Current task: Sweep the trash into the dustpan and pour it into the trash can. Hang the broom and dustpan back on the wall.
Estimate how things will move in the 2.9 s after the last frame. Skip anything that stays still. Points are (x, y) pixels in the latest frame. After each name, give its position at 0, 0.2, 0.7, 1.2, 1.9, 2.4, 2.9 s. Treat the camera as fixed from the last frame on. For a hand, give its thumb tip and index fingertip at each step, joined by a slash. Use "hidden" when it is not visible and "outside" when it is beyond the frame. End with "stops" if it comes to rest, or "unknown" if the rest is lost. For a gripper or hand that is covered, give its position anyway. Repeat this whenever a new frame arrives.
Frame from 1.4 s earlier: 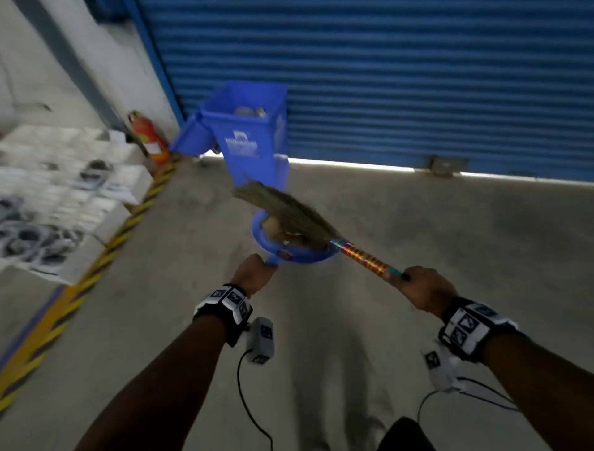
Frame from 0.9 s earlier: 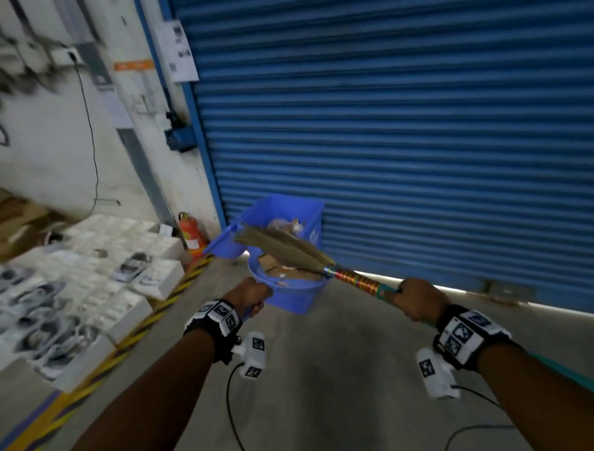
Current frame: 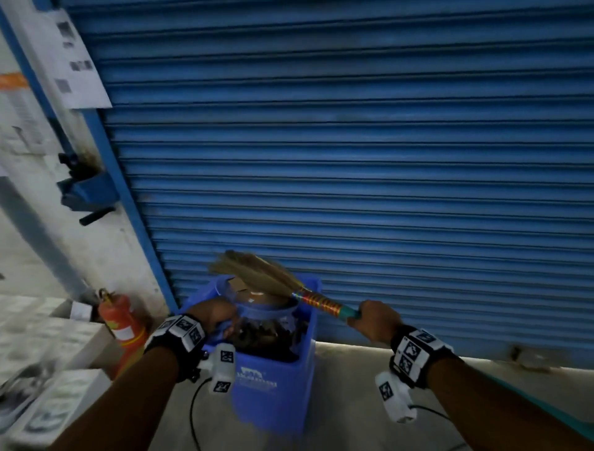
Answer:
grass broom with teal handle: (347, 313) (340, 298) (341, 295) (340, 291) (319, 251) (259, 218) (93, 208)
blue plastic dustpan: (260, 305) (267, 295) (256, 295) (233, 299) (185, 332) (184, 347) (5, 326)
pile of cardboard and paper scraps: (256, 294) (265, 281) (281, 286) (307, 327) (307, 327) (307, 327) hidden
left hand: (237, 319)/(228, 321) (249, 309)/(250, 315) (247, 305)/(243, 306) (206, 292)/(201, 294) (144, 267)/(140, 263) (105, 279)/(109, 283) outside
right hand: (346, 317)/(359, 317) (339, 303)/(350, 304) (341, 297)/(350, 302) (347, 302)/(349, 297) (332, 241)/(332, 238) (265, 203)/(262, 201) (65, 179)/(65, 167)

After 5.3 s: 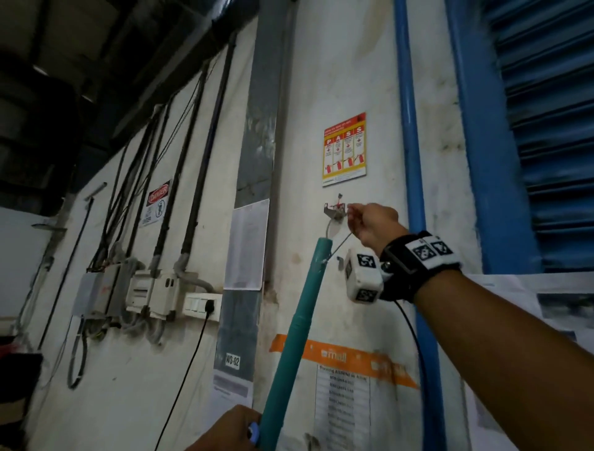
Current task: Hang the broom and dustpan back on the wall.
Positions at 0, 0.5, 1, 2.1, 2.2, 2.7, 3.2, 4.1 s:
grass broom with teal handle: (271, 428) hidden hidden (225, 413) stops
blue plastic dustpan: hidden hidden hidden outside (242, 439) (294, 348) (293, 260) (298, 270)

